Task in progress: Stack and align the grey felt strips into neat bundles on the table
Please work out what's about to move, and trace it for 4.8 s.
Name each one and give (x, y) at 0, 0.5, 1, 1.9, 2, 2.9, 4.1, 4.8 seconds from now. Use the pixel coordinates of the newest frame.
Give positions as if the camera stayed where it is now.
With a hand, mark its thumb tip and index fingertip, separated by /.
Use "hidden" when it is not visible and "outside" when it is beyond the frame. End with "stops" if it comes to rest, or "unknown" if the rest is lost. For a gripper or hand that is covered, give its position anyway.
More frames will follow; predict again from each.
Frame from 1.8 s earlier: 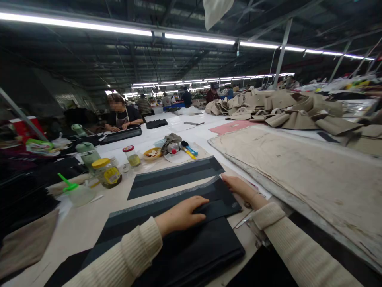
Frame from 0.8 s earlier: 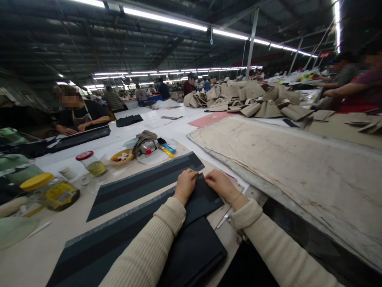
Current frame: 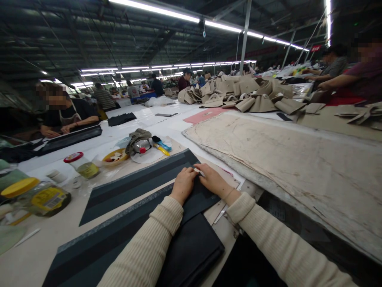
left hand: (195, 176)/(199, 175) (185, 179)/(190, 179) (180, 184)/(188, 183) (159, 196)/(167, 194) (153, 199)/(162, 196) (137, 213)/(145, 209) (103, 231)/(115, 226) (84, 246)/(100, 237)
right hand: (203, 177)/(194, 167) (200, 178)/(192, 173) (195, 181)/(193, 182) (177, 191)/(179, 192) (175, 193)/(178, 192) (157, 202)/(157, 203) (134, 217)/(135, 219) (118, 227)/(120, 228)

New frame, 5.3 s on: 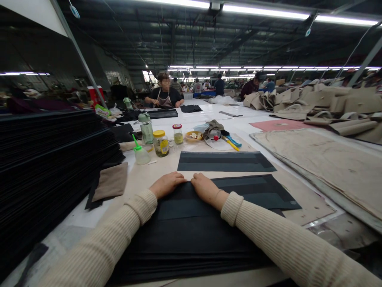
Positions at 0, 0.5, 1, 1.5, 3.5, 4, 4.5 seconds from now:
dark grey felt strip: (226, 196) (228, 195) (226, 195) (225, 195) (215, 219) (212, 215) (211, 217)
left hand: (179, 183)/(187, 183) (171, 185)/(177, 183) (166, 186)/(174, 184) (164, 185)/(170, 184) unknown
right hand: (195, 183)/(193, 185) (184, 184)/(181, 186) (181, 185)/(178, 186) (180, 185)/(175, 185) (322, 252)/(301, 239) (317, 251)/(300, 242) (312, 216)/(289, 205)

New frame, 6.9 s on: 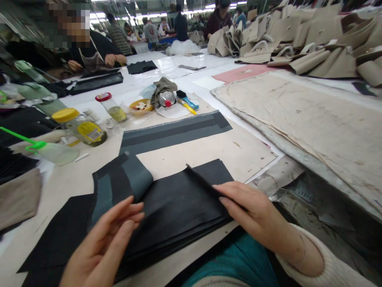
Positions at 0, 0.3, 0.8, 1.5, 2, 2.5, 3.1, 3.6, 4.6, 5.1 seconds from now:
black and grey felt strip: (167, 203) (167, 211) (167, 216) (162, 213) (157, 211) (130, 210) (135, 208) (135, 204) (138, 206) (136, 207)
left hand: (131, 221)/(126, 201) (164, 210)/(166, 193) (171, 216)/(166, 187) (177, 233)/(181, 204) (139, 204)/(154, 193) (142, 217)/(128, 185) (131, 199)/(133, 184) (129, 197)/(131, 181) (134, 193)/(137, 178) (134, 195)/(135, 179)
right hand: (226, 202)/(212, 190) (199, 264)/(189, 235) (207, 242)/(190, 221) (201, 217)/(194, 232) (187, 219)/(184, 217) (133, 186)/(138, 183) (139, 180)/(146, 182) (139, 185)/(150, 188) (144, 189)/(153, 189) (146, 196)/(154, 195)

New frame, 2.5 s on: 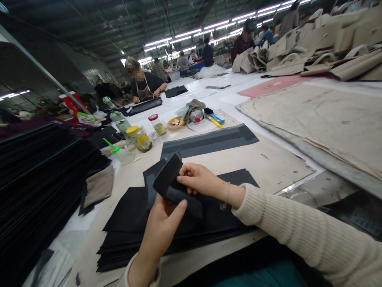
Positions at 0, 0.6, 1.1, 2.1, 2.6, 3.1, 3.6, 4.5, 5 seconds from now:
dark grey felt strip: (148, 187) (148, 187) (148, 187) (148, 187) (148, 187) (148, 187) (148, 187) (148, 187) (174, 196)
black and grey felt strip: (178, 194) (179, 194) (180, 191) (181, 193) (180, 194) (182, 188) (204, 198) stops
left hand: (185, 201)/(173, 179) (175, 189)/(174, 180) (175, 187)/(173, 177) (177, 186)/(177, 176) (176, 187)/(176, 177) (179, 185)/(175, 173) (225, 213)/(227, 193) unknown
right hand: (177, 179)/(180, 178) (181, 175)/(185, 178) (182, 179)/(188, 183) (185, 183)/(191, 183) (186, 188)/(192, 188) (204, 160)/(201, 164) (278, 157)/(267, 153) (294, 217)/(282, 200) (301, 220)/(288, 203)

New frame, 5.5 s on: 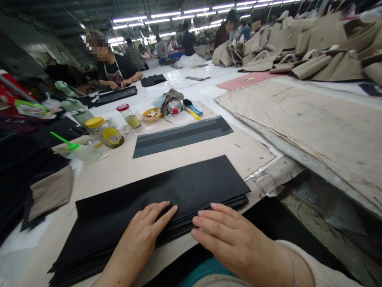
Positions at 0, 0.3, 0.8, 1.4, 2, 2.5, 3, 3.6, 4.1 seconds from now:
dark grey felt strip: (164, 195) (168, 196) (181, 197) stops
dark grey felt strip: (183, 136) (183, 136) (183, 136) (183, 136) (178, 132) (172, 166) (174, 163) (178, 160) (179, 160)
left hand: (152, 223)/(176, 208) (143, 229)/(157, 213) (138, 243)/(154, 223) (150, 180)/(157, 171) (150, 150)/(156, 148) (170, 155)/(172, 153) (220, 139)/(220, 136) (222, 133)/(225, 133) (223, 137)/(226, 136)
right hand: (214, 240)/(195, 233) (217, 210)/(202, 205) (230, 211)/(209, 207) (225, 149)/(217, 147) (219, 133)/(217, 135) (228, 143)/(225, 146) (231, 144)/(226, 144) (231, 144)/(227, 145) (233, 142)/(228, 141)

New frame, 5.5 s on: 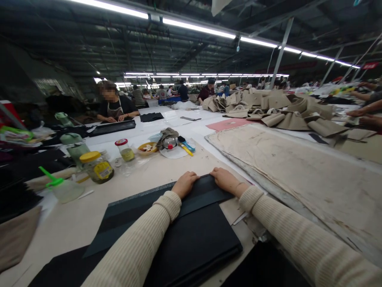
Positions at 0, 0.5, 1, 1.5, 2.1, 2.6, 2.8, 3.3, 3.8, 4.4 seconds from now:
dark grey felt strip: (160, 209) (160, 209) (165, 206) (171, 204) stops
left hand: (193, 181)/(200, 179) (186, 183)/(192, 182) (180, 186)/(186, 185) (174, 189)/(179, 188) (162, 193)/(168, 192) (148, 197)/(155, 196) (147, 199)/(154, 197) (133, 205)/(141, 202) (116, 210)/(125, 207) (99, 218)/(110, 212)
right hand: (215, 178)/(210, 178) (203, 181)/(202, 182) (193, 185)/(193, 185) (182, 189)/(182, 189) (169, 194)/(171, 193) (161, 196)/(163, 196) (156, 198)/(158, 198) (146, 201)/(148, 202) (138, 203)/(140, 205) (128, 207)/(126, 209)

